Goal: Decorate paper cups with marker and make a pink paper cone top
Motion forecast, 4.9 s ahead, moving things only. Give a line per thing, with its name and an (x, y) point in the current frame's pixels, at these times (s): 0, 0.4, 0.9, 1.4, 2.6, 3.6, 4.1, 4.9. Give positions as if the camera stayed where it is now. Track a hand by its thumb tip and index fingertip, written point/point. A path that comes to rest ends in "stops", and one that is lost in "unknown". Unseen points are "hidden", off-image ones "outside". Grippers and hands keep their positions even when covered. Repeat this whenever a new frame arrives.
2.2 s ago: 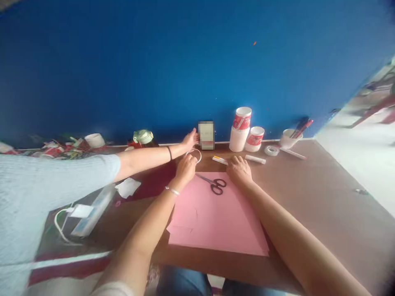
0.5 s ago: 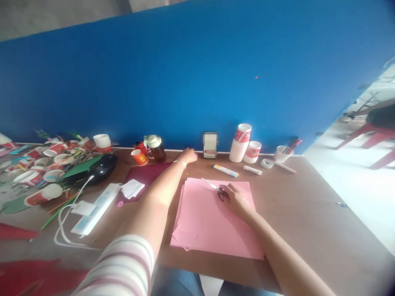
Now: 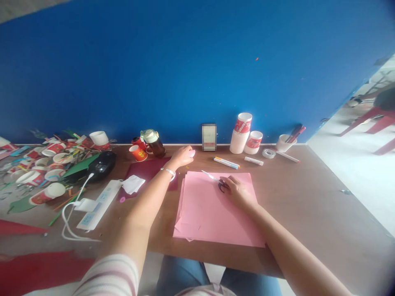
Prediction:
small pink paper cone: (192, 153) (186, 182) (181, 194) (172, 193) stops
red and white paper cup: (244, 123) (244, 123) (244, 123) (244, 123) (242, 122) (207, 194) stops
tea bottle with pale green lid: (154, 143) (154, 143) (154, 143) (154, 143) (154, 143) (154, 143) (154, 143) (168, 140)
left hand: (190, 157)/(192, 153) (180, 188)/(188, 178) (180, 199)/(188, 192) (200, 200)/(205, 190) (243, 137)/(238, 128) (196, 144)/(195, 142) (200, 145)/(199, 143) (179, 144)/(171, 140)
right hand: (224, 185)/(220, 179) (225, 184)/(222, 177) (227, 185)/(221, 178) (233, 178)/(228, 176) (240, 121)/(242, 112) (208, 196)/(204, 182) (209, 202)/(210, 180) (209, 203)/(208, 185)

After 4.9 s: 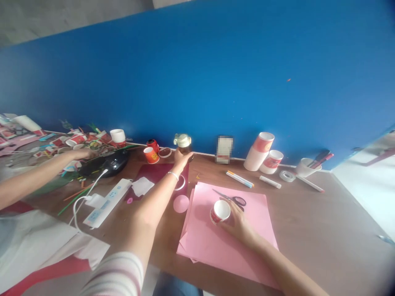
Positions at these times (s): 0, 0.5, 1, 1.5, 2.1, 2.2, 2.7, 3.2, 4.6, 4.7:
black-handled scissors: (233, 200) (233, 200) (233, 200) (266, 208) (276, 213) stops
small pink paper cone: (181, 204) (181, 204) (181, 204) (184, 204) (172, 200) (173, 202) (169, 200) stops
tea bottle with pale green lid: (183, 147) (202, 146) stops
white marker with orange end: (240, 178) (240, 178) (240, 178) (240, 178) (240, 178) (240, 178) (240, 178) (239, 177) (235, 185) (236, 183)
orange marker cap: (230, 173) (230, 173) (230, 173) (230, 173) (230, 173) (230, 173) (230, 173) (230, 173) (222, 180) (222, 181)
left hand: (193, 152)/(186, 147) (205, 159)/(199, 149) (220, 230)/(220, 197) (188, 209)/(193, 197) (171, 206)/(177, 199) (175, 204)/(180, 197) (216, 186)/(220, 183) (219, 182)/(222, 179) (222, 179)/(222, 180) (223, 180)/(223, 181)
right hand: (219, 221)/(219, 200) (219, 221)/(218, 199) (238, 205)/(234, 200) (266, 212)/(262, 205) (233, 201)/(229, 192) (235, 202)/(230, 194) (245, 185)/(241, 181) (243, 184)/(241, 183) (240, 186)/(237, 187) (241, 186)/(238, 185)

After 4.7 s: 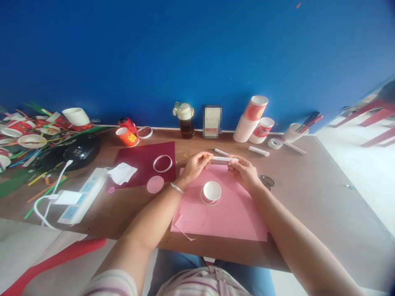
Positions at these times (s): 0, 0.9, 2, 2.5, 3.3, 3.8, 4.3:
red and white paper cup: (211, 192) (211, 192) (213, 177) (211, 171) (204, 170) stops
white marker with orange end: (225, 159) (246, 158) (250, 162) (247, 161) (223, 172) (229, 177) (232, 197)
orange marker cap: (210, 157) (213, 159) (219, 159) stops
left hand: (212, 156)/(212, 157) (213, 159)/(214, 158) (215, 179)/(218, 171) (208, 168)/(216, 163) (201, 166)/(210, 162) (204, 165)/(209, 162) (206, 168)/(211, 163)
right hand: (231, 160)/(227, 159) (241, 156)/(241, 158) (242, 156)/(237, 156) (243, 155)/(237, 156) (213, 182)/(218, 174) (226, 176)/(221, 173) (226, 192)/(224, 191)

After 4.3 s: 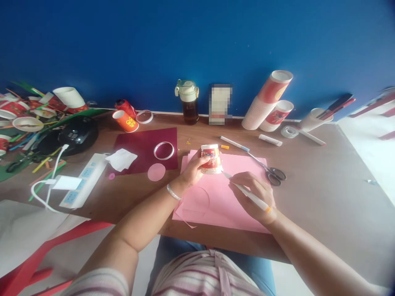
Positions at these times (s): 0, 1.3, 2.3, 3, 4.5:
white marker with orange end: (249, 194) (243, 201) (238, 199) (239, 201) (239, 202)
left hand: (211, 156)/(216, 151) (221, 164)/(218, 157) stops
right hand: (233, 184)/(231, 183) (229, 186)/(229, 190) (229, 185)/(227, 189) (229, 186)/(227, 191) (227, 187)/(226, 192)

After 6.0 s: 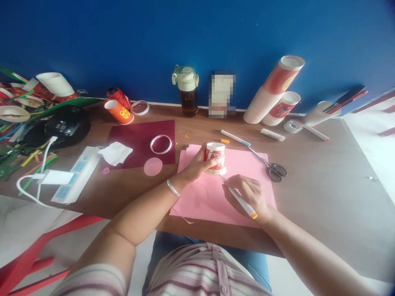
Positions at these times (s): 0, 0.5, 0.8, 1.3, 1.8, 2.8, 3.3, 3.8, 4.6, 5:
left hand: (221, 158)/(218, 150) (218, 157)/(218, 150) (214, 155)/(218, 141) (218, 158)/(219, 143) (214, 156)/(218, 148) (220, 158)/(219, 147) stops

